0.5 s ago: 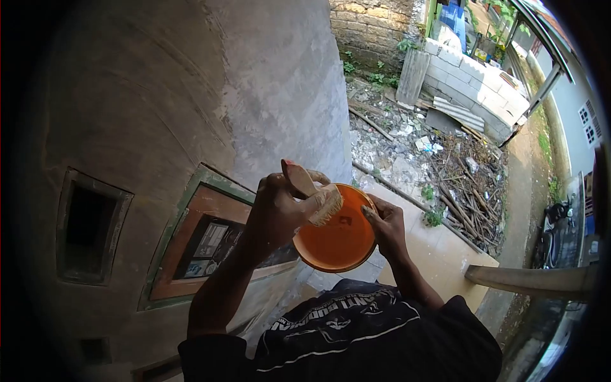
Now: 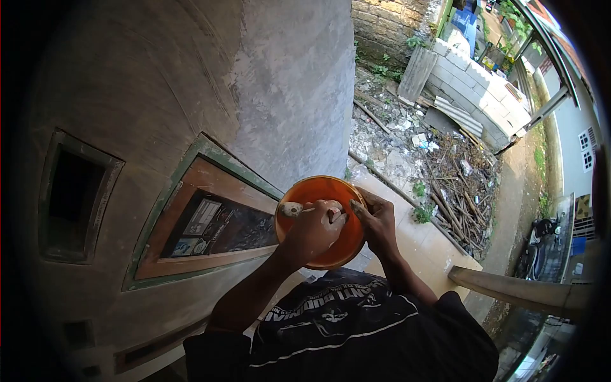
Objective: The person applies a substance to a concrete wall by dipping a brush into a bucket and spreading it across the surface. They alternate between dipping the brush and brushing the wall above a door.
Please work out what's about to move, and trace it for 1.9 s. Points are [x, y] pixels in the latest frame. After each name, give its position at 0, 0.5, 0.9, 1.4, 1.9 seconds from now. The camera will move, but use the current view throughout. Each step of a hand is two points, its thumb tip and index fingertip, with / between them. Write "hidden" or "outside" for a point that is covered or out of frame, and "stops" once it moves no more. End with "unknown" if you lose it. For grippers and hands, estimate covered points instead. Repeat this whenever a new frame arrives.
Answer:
wooden-handled paintbrush: [333, 214] [271, 226] [262, 229] [274, 168] hidden
orange plastic bucket: [322, 223] [333, 216] [336, 215] [365, 210] [388, 216]
left hand: [343, 218]/[336, 213] [234, 212]/[239, 212] [242, 223]/[244, 217] [255, 170]/[258, 166] unknown
right hand: [353, 201]/[348, 190] [366, 198]/[361, 184] [369, 195]/[363, 183] [398, 198]/[391, 186] [418, 210]/[415, 198]

